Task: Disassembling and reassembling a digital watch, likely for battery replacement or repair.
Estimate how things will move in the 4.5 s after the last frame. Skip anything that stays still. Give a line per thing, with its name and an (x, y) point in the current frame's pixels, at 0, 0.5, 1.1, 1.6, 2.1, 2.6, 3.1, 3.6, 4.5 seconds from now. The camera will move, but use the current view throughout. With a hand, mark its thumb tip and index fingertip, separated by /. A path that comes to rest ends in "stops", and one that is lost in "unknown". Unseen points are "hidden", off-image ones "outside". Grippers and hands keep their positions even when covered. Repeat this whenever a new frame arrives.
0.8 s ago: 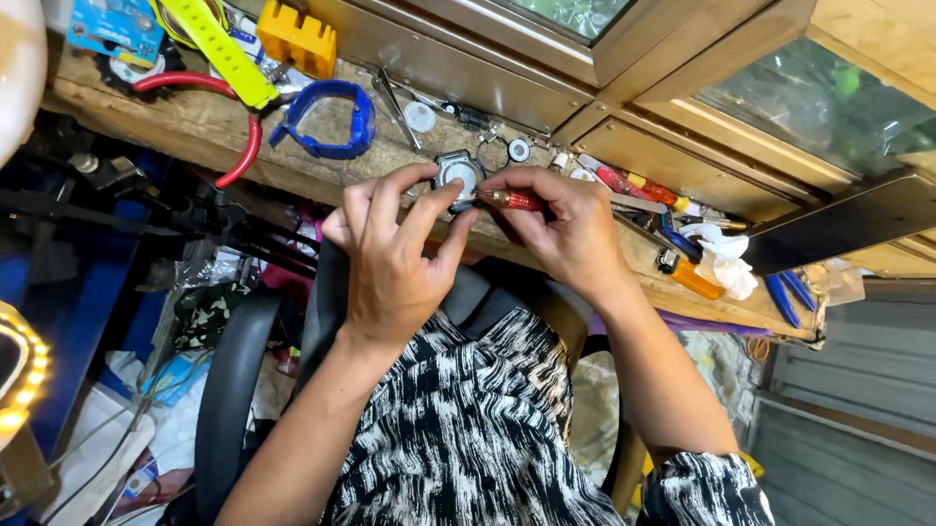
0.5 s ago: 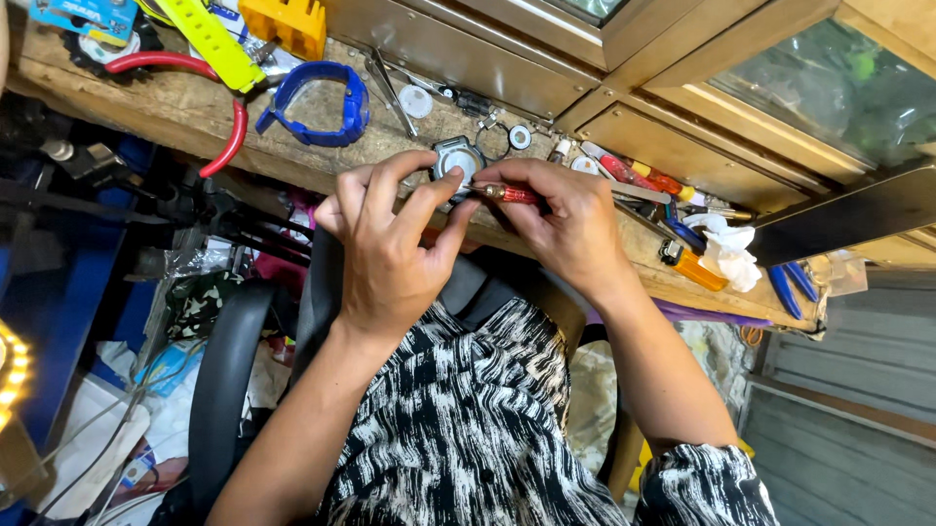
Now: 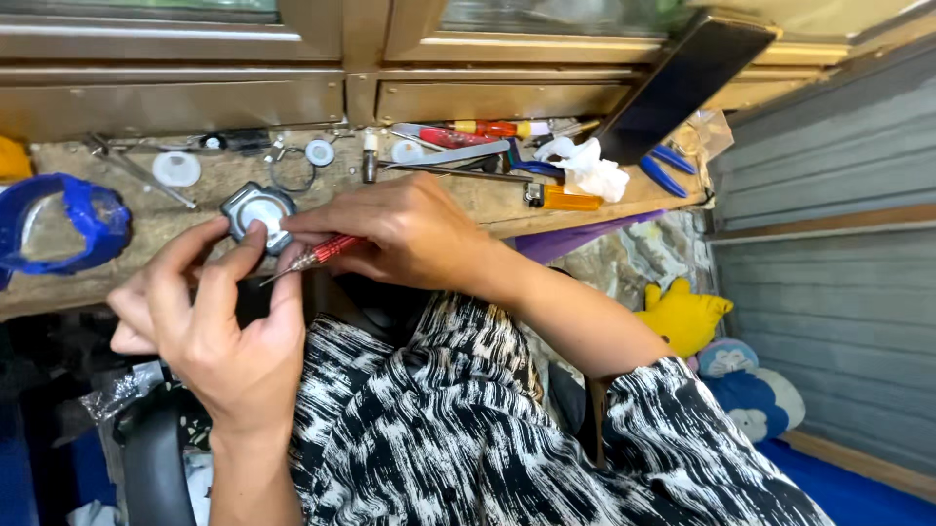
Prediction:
grey watch case with silver back: (260, 218) (280, 212) (278, 210) (271, 210) (252, 216) (248, 220) (242, 224) (239, 223) (249, 223)
red precision screwdriver: (322, 253) (335, 250) (336, 235) (337, 230) (328, 228) (372, 192) (319, 189) (308, 186) hidden
left hand: (284, 254)/(269, 241) (297, 239)/(281, 234) (294, 246)/(284, 219) (296, 245)/(281, 226) (287, 247)/(263, 229) (280, 247)/(262, 234) (273, 255)/(256, 233) (273, 256)/(259, 232) (299, 255)/(287, 241)
right hand: (322, 246)/(291, 217) (328, 260)/(306, 225) (339, 248)/(307, 218) (338, 245)/(301, 221) (312, 242)/(281, 227) (350, 215)/(342, 180) (304, 199)/(298, 188) (290, 198)/(287, 191) (230, 228)/(252, 177)

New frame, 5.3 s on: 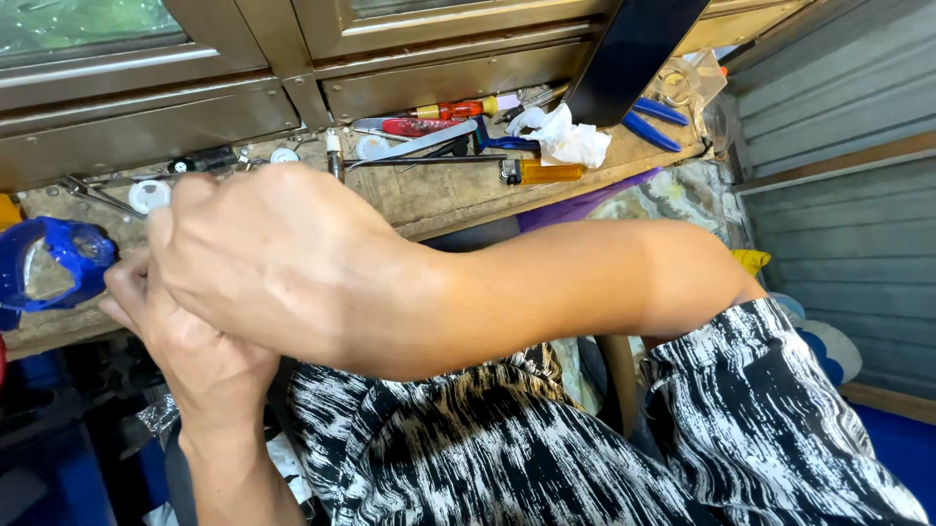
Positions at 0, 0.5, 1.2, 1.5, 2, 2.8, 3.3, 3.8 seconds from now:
left hand: (255, 266)/(227, 253) (266, 273)/(236, 270) (259, 275)/(238, 279) (259, 263)/(241, 252) (257, 263)/(242, 251) (247, 270)/(238, 264) (255, 266)/(239, 259) (251, 262)/(225, 243)
right hand: (206, 261)/(195, 254) (233, 239)/(241, 263) (241, 235)/(239, 254) (259, 210)/(255, 218) (279, 174)/(331, 224) (271, 191)/(312, 227) (252, 206)/(284, 218) (352, 160)/(334, 134)

